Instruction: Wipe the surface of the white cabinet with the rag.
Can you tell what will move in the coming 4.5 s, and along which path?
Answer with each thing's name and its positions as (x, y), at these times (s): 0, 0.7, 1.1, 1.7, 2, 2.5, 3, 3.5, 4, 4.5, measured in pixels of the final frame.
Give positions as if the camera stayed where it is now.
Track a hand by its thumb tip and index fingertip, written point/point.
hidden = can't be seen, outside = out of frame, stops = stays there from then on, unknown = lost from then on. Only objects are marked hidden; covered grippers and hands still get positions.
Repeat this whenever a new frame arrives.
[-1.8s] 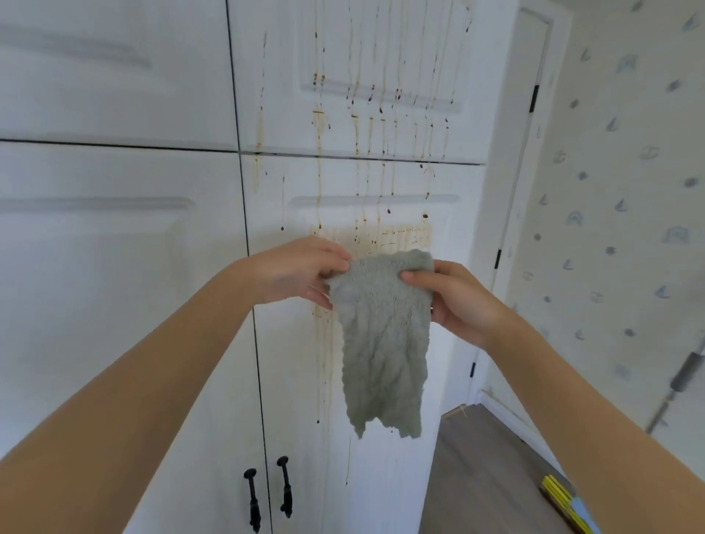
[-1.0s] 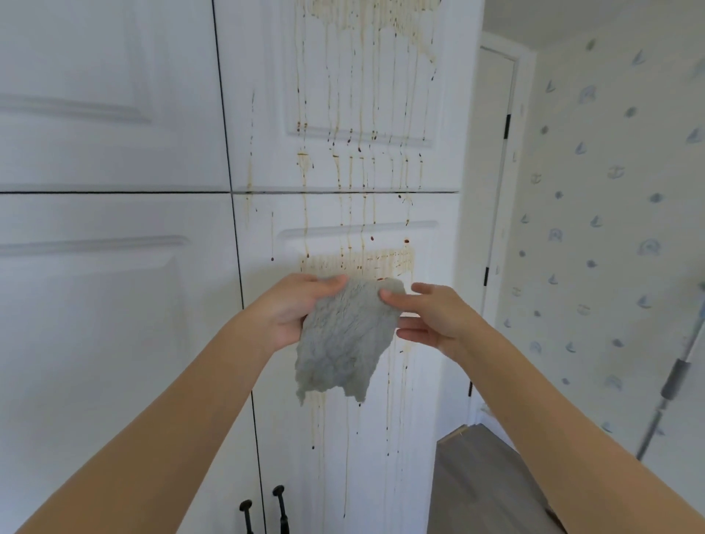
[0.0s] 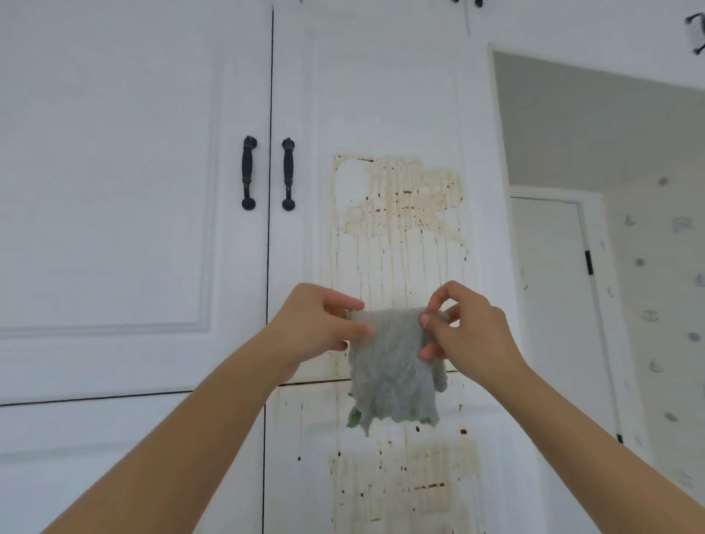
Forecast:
gray-green rag: (394, 367) (398, 225) (347, 167) (447, 170) (450, 187) (432, 179) (370, 187) (346, 219) (341, 219) (315, 273)
left hand: (375, 331)/(367, 308) (360, 203)/(356, 201) (301, 174)/(307, 165) (344, 161)/(339, 146) (318, 189)/(310, 162) (287, 199)/(303, 177) (292, 193)/(307, 169) (299, 193)/(306, 164) (280, 254)/(279, 222) (267, 258)/(268, 229)
right hand: (424, 313)/(427, 312) (363, 222)/(381, 196) (313, 173)/(317, 135) (425, 170)/(427, 140) (431, 190)/(432, 157) (407, 180)/(418, 147) (346, 194)/(349, 153) (318, 231)/(316, 193) (312, 226)/(317, 189) (284, 289)/(293, 248)

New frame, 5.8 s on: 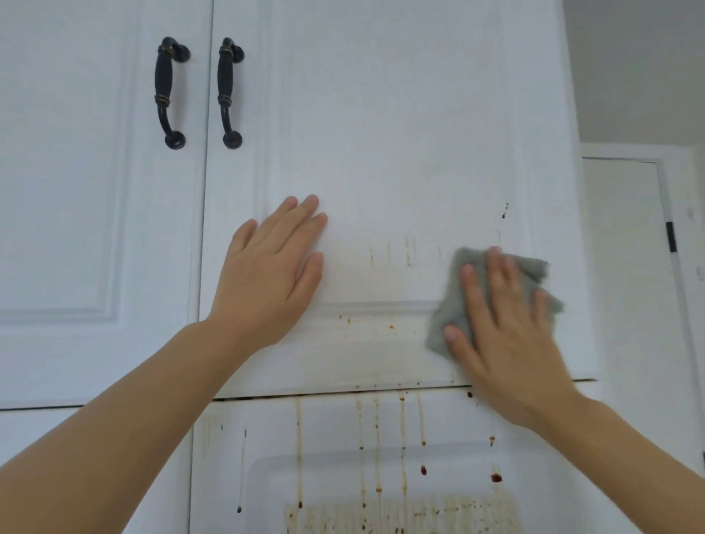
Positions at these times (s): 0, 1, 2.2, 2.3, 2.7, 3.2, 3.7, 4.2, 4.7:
gray-green rag: (493, 302) (517, 249) (357, 316) (413, 314) (540, 325) (324, 265) (509, 237) (509, 306) (270, 343)
left hand: (315, 249)/(320, 213) (389, 209)/(386, 174) (303, 216)/(316, 188) (308, 221)/(320, 191) (339, 236)/(342, 204) (279, 230)/(286, 193) (357, 247)/(358, 208) (315, 272)/(322, 232) (256, 263)/(269, 228)
right hand: (446, 318)/(464, 258) (479, 265)/(498, 213) (332, 344)/(310, 308) (389, 343)/(366, 307) (510, 344)/(495, 301) (285, 291)/(276, 239) (474, 242)/(494, 195) (469, 316)/(493, 263) (219, 379)/(226, 317)

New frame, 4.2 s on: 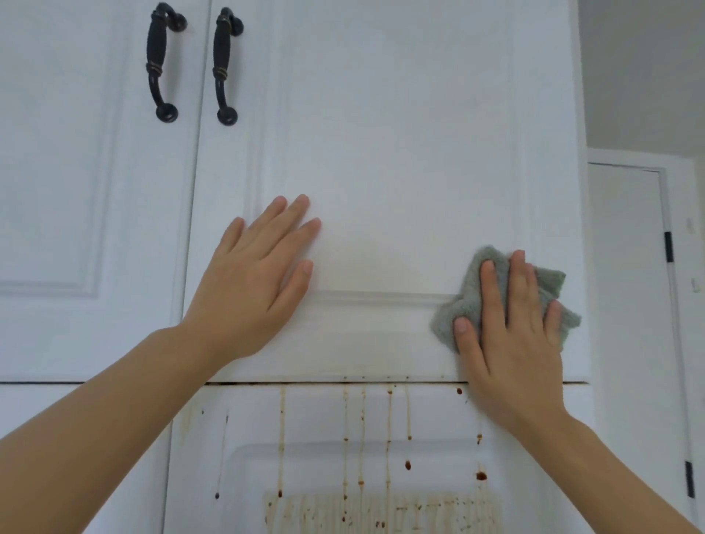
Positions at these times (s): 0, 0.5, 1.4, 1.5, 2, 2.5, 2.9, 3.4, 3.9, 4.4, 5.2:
gray-green rag: (503, 303) (257, 329) (504, 353) (459, 352) (323, 312) (428, 252) (450, 174) (353, 189) (377, 210) (520, 220) (543, 397)
left hand: (306, 256)/(316, 216) (244, 244)/(261, 209) (317, 267)/(330, 231) (300, 269)/(313, 234) (287, 225)/(301, 188) (307, 206)/(320, 175) (295, 199)/(315, 156) (229, 203)/(255, 156) (311, 201)/(317, 167) (392, 234)/(398, 202) (423, 316)/(419, 279)
right hand: (462, 311)/(490, 259) (201, 362)/(212, 300) (459, 366)/(482, 309) (413, 367)/(435, 307) (286, 338)/(282, 276) (391, 257)/(401, 213) (422, 170)/(424, 138) (329, 196)/(325, 166) (345, 221)/(348, 173) (491, 226)/(510, 178) (513, 414)/(511, 353)

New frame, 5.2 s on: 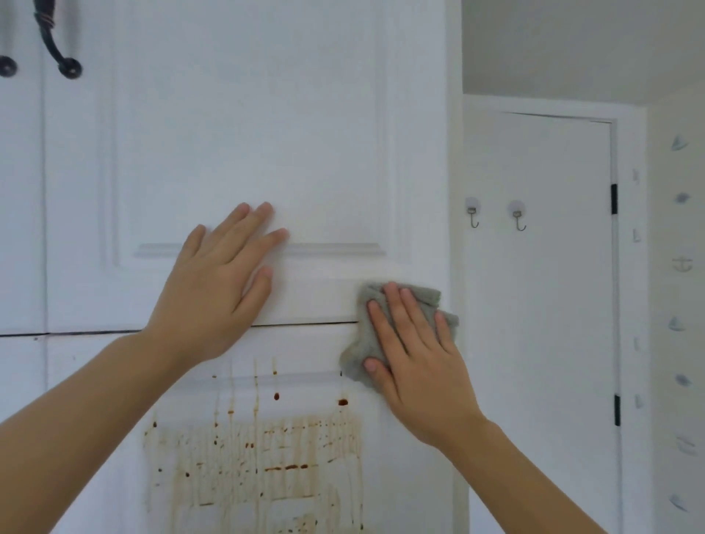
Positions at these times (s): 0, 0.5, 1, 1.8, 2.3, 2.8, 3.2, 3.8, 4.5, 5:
gray-green rag: (399, 333) (421, 353) (199, 352) (115, 343) (81, 340) (102, 313) (138, 426) (213, 379) (236, 361) (367, 359)
left hand: (266, 262)/(282, 230) (261, 273)/(279, 240) (69, 266)/(106, 229) outside/(13, 273) outside outside (8, 350)/(51, 301) (76, 342)/(107, 293) (172, 320)/(196, 270) (257, 331)/(276, 288)
right hand: (371, 349)/(376, 296) (391, 358)/(419, 314) (163, 378)/(172, 323) (67, 369)/(84, 307) (38, 358)/(46, 304) (67, 325)/(81, 278) (107, 458)/(99, 397) (182, 400)/(193, 338) (201, 382)/(224, 321) (340, 369)/(369, 317)

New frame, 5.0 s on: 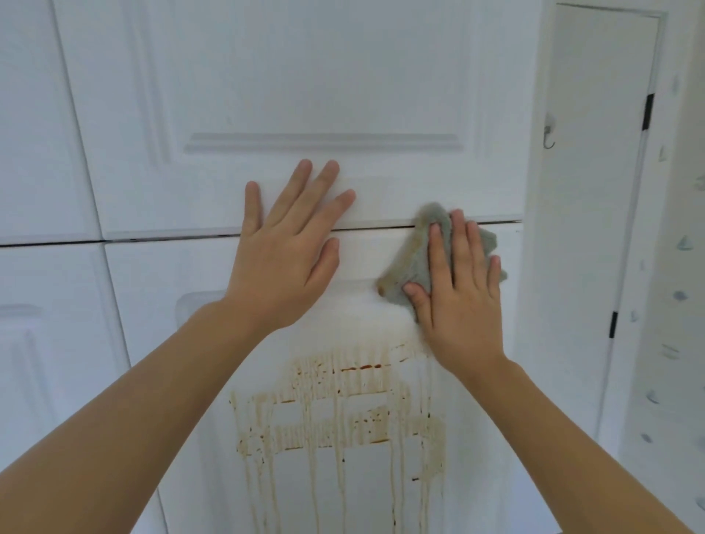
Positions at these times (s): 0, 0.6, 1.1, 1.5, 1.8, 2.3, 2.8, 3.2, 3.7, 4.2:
gray-green rag: (441, 262) (385, 325) (326, 433) (281, 377) (283, 389) (263, 464) (268, 401) (341, 353) (359, 467) (437, 445)
left hand: (332, 233)/(345, 188) (254, 275)/(262, 224) (219, 304)/(228, 250) (219, 303)/(226, 252) (186, 334)/(184, 275) (161, 350)/(172, 289) (175, 345)/(168, 287) (216, 346)/(210, 284) (320, 348)/(334, 302) (352, 330)/(362, 295)
right hand: (412, 273)/(442, 220) (354, 337)/(365, 282) (318, 460)/(292, 415) (250, 401)/(246, 348) (266, 408)/(243, 359) (247, 491)/(221, 450) (239, 427)/(235, 375) (325, 370)/(313, 322) (360, 483)/(320, 459) (414, 454)/(431, 408)

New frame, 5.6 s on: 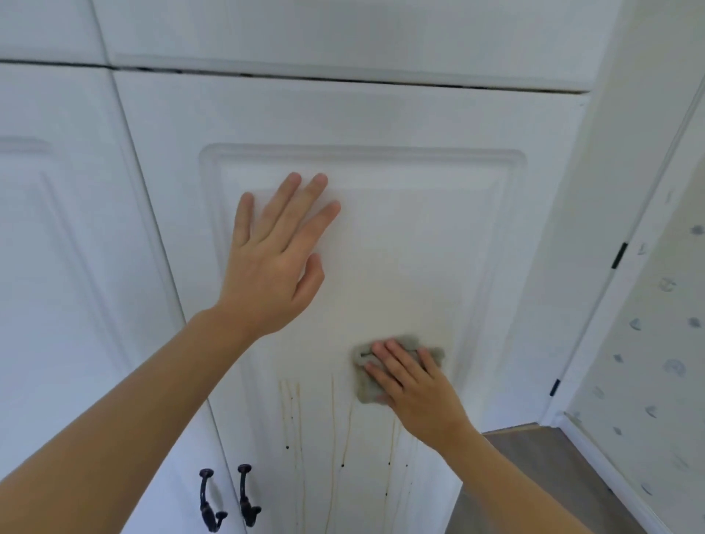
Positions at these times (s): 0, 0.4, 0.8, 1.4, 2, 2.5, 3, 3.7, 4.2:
gray-green rag: (394, 368) (373, 215) (353, 347) (309, 365) (309, 381) (415, 304) (473, 212) (423, 425) (409, 438)
left hand: (309, 244)/(328, 196) (272, 223)/(283, 177) (235, 240)/(244, 185) (214, 258)/(220, 203) (211, 252)/(213, 196) (353, 258)/(371, 209) (357, 251)/(376, 206) (361, 263)/(376, 217) (368, 376)/(384, 404)
right hand: (380, 388)/(363, 350) (342, 224)/(379, 173) (360, 360)/(316, 332) (318, 380)/(273, 357) (319, 393)/(272, 379) (390, 314)/(412, 270) (449, 213)/(498, 171) (420, 474)/(420, 409) (420, 421)/(394, 422)

